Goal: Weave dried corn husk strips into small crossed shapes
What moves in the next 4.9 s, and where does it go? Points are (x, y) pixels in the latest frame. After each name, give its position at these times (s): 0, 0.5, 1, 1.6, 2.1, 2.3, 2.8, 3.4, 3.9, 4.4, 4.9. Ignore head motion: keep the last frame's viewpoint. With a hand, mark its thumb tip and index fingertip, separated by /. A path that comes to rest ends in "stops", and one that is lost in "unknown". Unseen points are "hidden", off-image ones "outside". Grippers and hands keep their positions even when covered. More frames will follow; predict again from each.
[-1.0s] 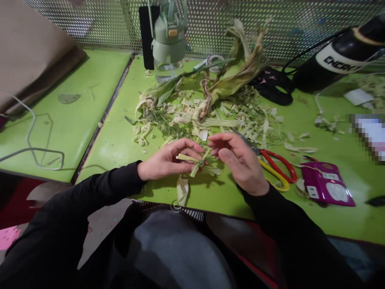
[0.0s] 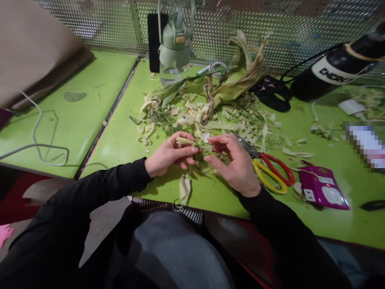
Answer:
woven corn husk cross: (200, 148) (203, 151) (203, 150) (204, 151) (199, 153) (200, 156) (201, 172) (201, 161) (200, 170) (204, 155) (203, 151)
left hand: (201, 150)/(192, 142) (202, 151)/(200, 146) (202, 153)/(191, 149) (201, 153)/(194, 149) (203, 156)/(201, 147) (205, 162)/(203, 153) (200, 179)/(199, 171) (194, 167)/(200, 161) (197, 174)/(202, 171) (198, 160)/(205, 154) (202, 157)/(199, 149)
right hand: (204, 155)/(207, 141) (207, 151)/(207, 149) (208, 150)/(210, 145) (210, 151)/(211, 149) (201, 156)/(202, 161) (202, 161)/(203, 168) (202, 175)/(207, 188) (201, 165)/(208, 175) (200, 175)/(217, 191) (210, 155)/(218, 168) (211, 152)/(208, 148)

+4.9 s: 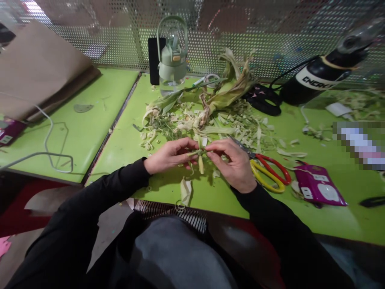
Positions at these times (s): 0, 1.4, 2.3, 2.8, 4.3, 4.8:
woven corn husk cross: (201, 153) (203, 159) (199, 154) (201, 153) (203, 201) (201, 198)
left hand: (200, 158)/(197, 152) (201, 165)/(206, 160) (200, 155)/(198, 149) (199, 153)/(196, 145) (193, 198)/(191, 199) (199, 207)/(196, 196)
right hand: (208, 154)/(205, 150) (205, 154)/(206, 159) (205, 160)/(206, 150) (200, 165)/(202, 162) (208, 212)/(211, 219) (206, 207)/(208, 214)

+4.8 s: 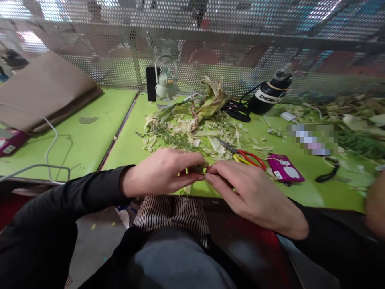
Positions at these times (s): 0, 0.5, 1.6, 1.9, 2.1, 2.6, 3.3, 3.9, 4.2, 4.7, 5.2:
woven corn husk cross: (203, 170) (210, 210) (193, 168) (195, 169) (194, 169) (198, 178) (198, 158) (165, 115) (187, 137) (179, 134) (185, 144)
small pale husk scrap: (186, 190) (186, 190) (186, 190) (186, 190) (186, 190) (186, 190) (186, 190) (188, 151) hidden hidden hidden
left hand: (202, 176)/(199, 171) (195, 213)/(192, 218) (196, 171)/(195, 166) (193, 177)/(199, 166) (192, 177)/(197, 168) (196, 184)/(198, 178) (197, 163)/(199, 155) (167, 113)/(168, 117) (187, 141)/(184, 134) (180, 130)/(179, 130) (185, 142)/(185, 138)
right hand: (207, 174)/(209, 182) (213, 212)/(229, 229) (198, 178)/(196, 182) (192, 175)/(194, 179) (193, 174)/(195, 182) (198, 186)/(205, 199) (198, 163)/(201, 174) (183, 152)/(183, 150) (194, 135)/(192, 119) (240, 146)/(239, 147) (239, 158)/(238, 155)

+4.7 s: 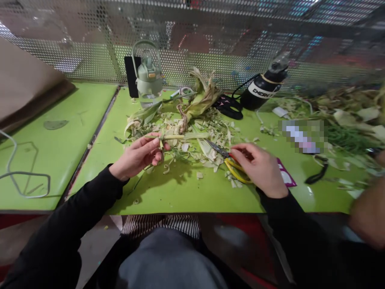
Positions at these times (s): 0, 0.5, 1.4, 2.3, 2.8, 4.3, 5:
woven corn husk cross: (161, 140) (169, 148) (80, 92) (155, 150) (172, 160) stops
green long-leafed corn husk bunch: (143, 117) (143, 117) (143, 117) (143, 117) (147, 110) (190, 110) (150, 105)
left hand: (159, 138)/(160, 137) (165, 154)/(165, 148) (95, 100)/(108, 91) (167, 149)/(169, 149) (142, 113)/(142, 111) (187, 101)/(187, 108) (140, 61)/(139, 81)
right hand: (230, 151)/(229, 150) (229, 162)/(228, 158) (190, 143)/(194, 146) (198, 145)/(196, 145) (203, 144)/(200, 144) (199, 102)/(195, 109) (213, 98)/(202, 121)

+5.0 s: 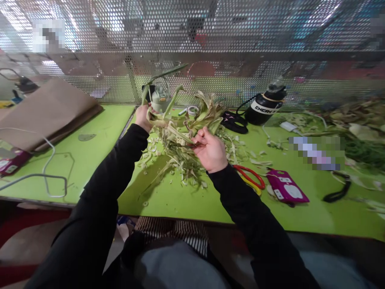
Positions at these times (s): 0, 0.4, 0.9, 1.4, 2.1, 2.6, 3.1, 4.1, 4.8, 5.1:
green long-leafed corn husk bunch: (161, 123) (164, 118) (158, 117) (153, 106) (111, 89) (139, 122) stops
large dried yellowish corn husk bunch: (208, 114) (208, 114) (208, 114) (208, 114) (208, 114) (208, 114) (208, 114) (195, 122) (207, 122) (204, 122)
pale dried husk leaf: hidden hidden hidden hidden hidden hidden hidden hidden (217, 132) (228, 136)
left hand: (155, 92)/(153, 105) (160, 96)/(164, 99) (140, 86)/(149, 90) (147, 84)/(156, 85) (119, 91)/(118, 92) (144, 121)/(143, 117) unknown
right hand: (210, 119)/(203, 135) (180, 140)/(186, 142) (171, 131)/(180, 138) (166, 132)/(177, 111) (194, 121)/(194, 115) (202, 151)/(200, 146) (207, 145)/(207, 146) (222, 132)/(221, 138) (210, 140)/(206, 138) (211, 143)/(208, 141)

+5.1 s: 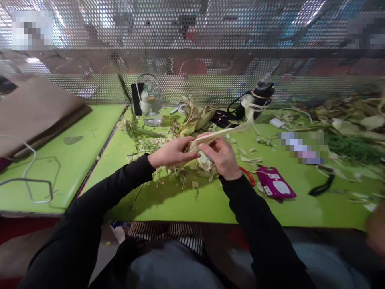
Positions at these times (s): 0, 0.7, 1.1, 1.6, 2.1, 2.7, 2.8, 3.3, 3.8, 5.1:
pale dried husk leaf: (217, 134) (200, 128) (209, 133) hidden hidden hidden hidden hidden hidden hidden
broad pale green husk leaf: hidden hidden hidden (162, 147) (162, 147) (162, 147) (162, 143) (173, 141) (170, 142) (177, 146)
left hand: (202, 155)/(198, 148) (160, 123)/(158, 123) (162, 127)/(160, 126) (150, 137)/(147, 131) (131, 130)/(132, 130) (159, 140)/(159, 142) (166, 140)/(166, 142) (189, 137)/(190, 146) (178, 140)/(177, 142) (183, 153)/(179, 153)
right hand: (199, 141)/(197, 140) (254, 126)/(240, 132) (217, 130)/(209, 137) (194, 136)/(194, 136) (200, 138)/(199, 139) (195, 157)/(202, 158) (199, 150)/(205, 155) (187, 151)/(190, 147) (183, 140)/(189, 146) (192, 138)/(193, 150)

